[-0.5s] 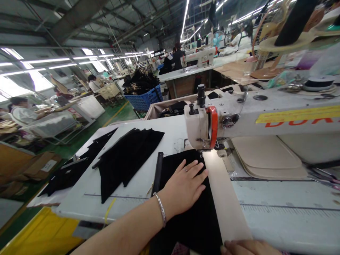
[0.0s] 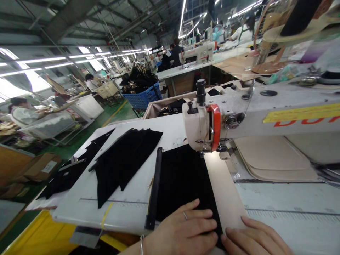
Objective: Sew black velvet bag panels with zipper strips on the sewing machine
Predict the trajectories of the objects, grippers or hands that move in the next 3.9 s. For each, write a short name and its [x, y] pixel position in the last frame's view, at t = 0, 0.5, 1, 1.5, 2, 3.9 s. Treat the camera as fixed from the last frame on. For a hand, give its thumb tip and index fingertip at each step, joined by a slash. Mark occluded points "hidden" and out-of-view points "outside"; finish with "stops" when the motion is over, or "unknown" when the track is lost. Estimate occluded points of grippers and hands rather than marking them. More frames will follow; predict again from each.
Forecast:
black velvet panel with zipper: [182, 188] [180, 173] [179, 156] [178, 144] [175, 135] hidden
beige bag panel: hidden hidden [216, 166] [213, 158] [210, 155] hidden
left hand: [214, 254]/[217, 239] [207, 227]/[215, 221] [204, 197]/[210, 193] [200, 173]/[205, 172] [196, 161]/[202, 161] [185, 152]/[188, 141]

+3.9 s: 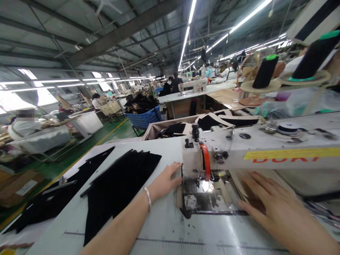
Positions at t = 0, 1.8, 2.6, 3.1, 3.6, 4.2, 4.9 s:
black velvet panel with zipper: [109, 190] [109, 190] [119, 208] [134, 192] [119, 200] outside [187, 253]
beige bag panel: [260, 186] [217, 245] [211, 238] [210, 239] [212, 242] outside outside
left hand: [183, 178]/[185, 167] [202, 208]/[207, 198] [122, 175]/[129, 169] [152, 171]/[148, 160] [115, 161]/[119, 157] [170, 191]/[170, 195] [194, 187]/[191, 188]

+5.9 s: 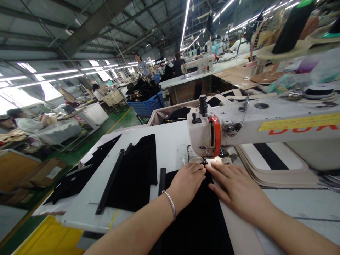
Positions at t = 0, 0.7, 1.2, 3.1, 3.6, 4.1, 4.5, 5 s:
black velvet panel with zipper: [194, 221] [193, 219] [194, 218] [189, 216] [185, 191] [185, 171] [183, 159] [180, 147]
beige bag panel: [238, 227] [240, 229] [239, 228] hidden hidden [223, 178] [220, 171] [216, 163]
left hand: [207, 177]/[209, 172] [202, 167]/[203, 161] [202, 165]/[203, 163] [218, 251]/[228, 223] [221, 245]/[226, 230] [213, 220]/[219, 215] [208, 194]/[214, 191] [204, 174]/[208, 173]

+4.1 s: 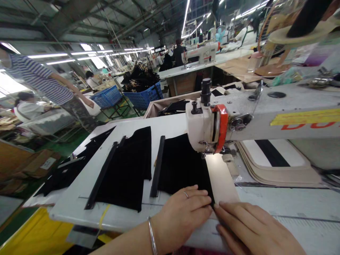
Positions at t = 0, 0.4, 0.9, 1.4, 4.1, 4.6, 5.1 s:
black velvet panel with zipper: [181, 166] [180, 154] [177, 141] [175, 136] hidden hidden hidden
beige bag panel: [221, 176] [218, 167] [214, 159] [213, 157] hidden hidden hidden
beige bag panel: [273, 154] [273, 154] [273, 154] [273, 154] [221, 219] [218, 209] [218, 212]
left hand: [209, 218]/[215, 214] [204, 191]/[211, 188] [201, 170]/[205, 169] [197, 162]/[203, 162] [202, 177]/[210, 176] [208, 186]/[210, 170] [148, 144]/[153, 140]
right hand: [230, 227]/[217, 212] [220, 204]/[214, 190] [212, 183]/[207, 168] [211, 178]/[206, 160] unknown

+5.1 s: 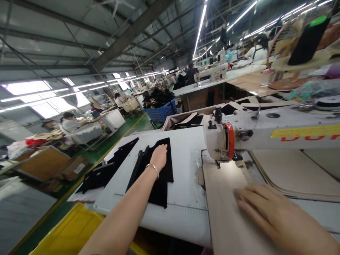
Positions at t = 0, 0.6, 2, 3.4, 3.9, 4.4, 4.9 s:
black velvet panel with zipper: [153, 174] [126, 192] [210, 214] [207, 207] [203, 188] [200, 173] [200, 168]
beige bag panel: [237, 217] [237, 220] [256, 228] hidden hidden [238, 181] [237, 178]
left hand: [170, 152]/[173, 149] [133, 145]/[139, 144] [214, 177]/[220, 172] [230, 226]/[236, 203] [226, 209]/[232, 195] [225, 217]/[233, 215] [221, 207]/[228, 206]

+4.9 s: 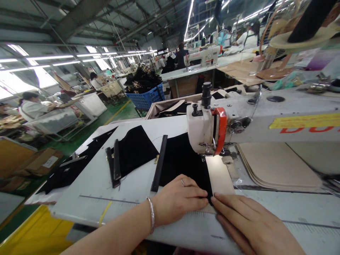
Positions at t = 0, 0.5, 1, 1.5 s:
black velvet panel with zipper: [182, 163] [180, 151] [178, 145] [177, 139]
beige bag panel: [220, 174] [217, 166] [215, 163] [213, 160]
left hand: [201, 205]/[209, 203] [196, 184]/[206, 183] [195, 175]/[204, 176] [194, 165]/[203, 166]
right hand: [226, 220]/[213, 200] [219, 201]/[210, 185] [216, 192]/[209, 178] [213, 180]/[206, 166]

